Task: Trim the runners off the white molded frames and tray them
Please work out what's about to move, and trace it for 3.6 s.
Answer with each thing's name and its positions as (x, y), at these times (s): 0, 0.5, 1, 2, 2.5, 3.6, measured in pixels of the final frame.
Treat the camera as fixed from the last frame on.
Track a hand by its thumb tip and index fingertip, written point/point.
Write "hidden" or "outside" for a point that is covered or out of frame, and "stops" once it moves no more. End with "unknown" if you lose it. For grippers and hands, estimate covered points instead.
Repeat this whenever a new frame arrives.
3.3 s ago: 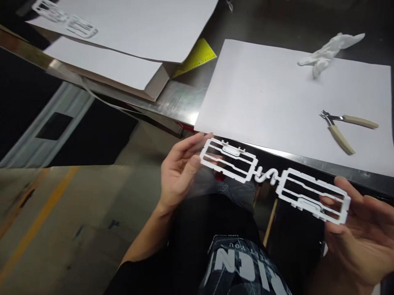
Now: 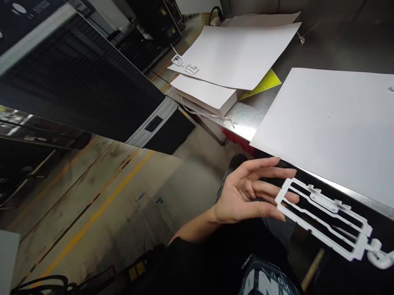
white molded frame: (323, 217) (307, 201) (281, 187) (278, 194) (280, 194) (287, 191)
white S-shaped plastic runner: (380, 255) (366, 232) (333, 217) (330, 226) (320, 227) (322, 221)
left hand: (288, 223)/(278, 161) (279, 204)/(267, 157) (271, 182)/(269, 167) (270, 183)/(262, 155) (267, 185)/(264, 160) (271, 197)/(274, 164)

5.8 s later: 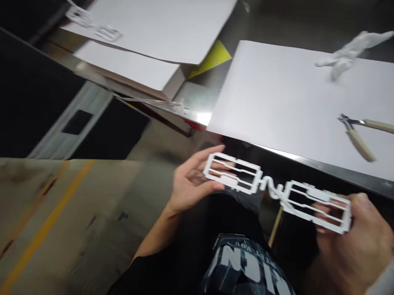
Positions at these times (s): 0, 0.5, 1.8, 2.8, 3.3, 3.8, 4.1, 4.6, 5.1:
white molded frame: (233, 173) (248, 170) (239, 172) (244, 173) (240, 159) (223, 120) (246, 116) (258, 126) (264, 127)
white molded frame: (316, 206) (332, 226) (321, 207) (326, 225) (340, 154) (335, 67) outside outside outside
white S-shaped plastic runner: (272, 188) (259, 191) (266, 187) (256, 191) (281, 156) (278, 103) (302, 101) (310, 117) (311, 120)
beige-handled flush cutters: (360, 132) (360, 132) (360, 132) (360, 132) (360, 132) (364, 140) (325, 170) (319, 154) (317, 144)
left hand: (227, 189)/(221, 148) (222, 177)/(220, 144) (224, 181)/(220, 145) (211, 180)/(214, 146) (221, 156)/(222, 164) (215, 112)/(222, 140) (235, 110)/(234, 138) (246, 116)/(239, 144) (254, 118)/(243, 146)
right hand: (356, 198)/(330, 209) (392, 224)/(345, 233) (348, 200)/(333, 207) (372, 234)/(343, 222) unknown

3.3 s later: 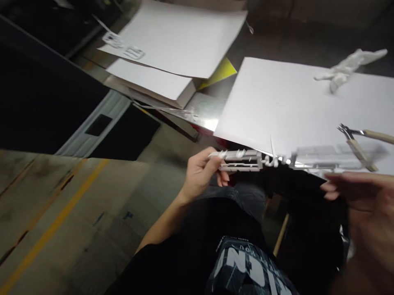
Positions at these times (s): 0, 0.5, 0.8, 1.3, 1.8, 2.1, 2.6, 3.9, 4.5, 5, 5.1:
white molded frame: (237, 161) (219, 126) (238, 123) (248, 131) (254, 133) (257, 133) (241, 115) (226, 118) stops
white molded frame: (326, 159) (311, 87) (355, 84) (369, 107) (362, 114) (358, 112) hidden (258, 136) (262, 140) stops
white S-shaped plastic runner: (276, 160) (273, 113) (294, 112) (302, 126) (304, 128) (304, 127) (310, 122) (308, 122) (312, 131) stops
beige-handled flush cutters: (361, 142) (358, 148) (306, 171) (298, 156) (297, 148) (298, 144) (341, 140) (316, 161) (306, 158) (304, 158) (303, 157)
left hand: (221, 157)/(222, 166) (217, 120)/(223, 144) (233, 118)/(233, 143) (242, 124)/(237, 147) (249, 126)/(241, 149) (254, 125)/(245, 147) (239, 113)/(228, 136) (279, 150)/(273, 115) (279, 153)/(278, 116) stops

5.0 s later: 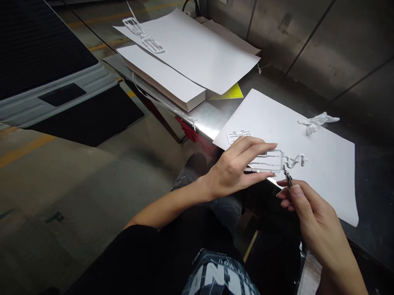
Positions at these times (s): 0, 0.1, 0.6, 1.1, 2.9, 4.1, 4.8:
white molded frame: (237, 136) (237, 136) (237, 136) (237, 136) (327, 280) hidden (270, 286)
white molded frame: (265, 161) (264, 161) (264, 161) (264, 159) (320, 272) (283, 235) (281, 227)
beige-handled flush cutters: (289, 179) (288, 179) (286, 173) (297, 170) (335, 187) stops
left hand: (273, 173)/(279, 147) (272, 173)/(279, 148) (274, 173)/(280, 150) (277, 175)/(276, 149) (310, 277)/(350, 270) (287, 243)/(274, 223) (284, 235)/(273, 216)
right hand: (289, 187)/(279, 185) (289, 187)/(279, 186) (285, 181)/(277, 187) (295, 175)/(286, 174) (315, 278)/(307, 251) unknown

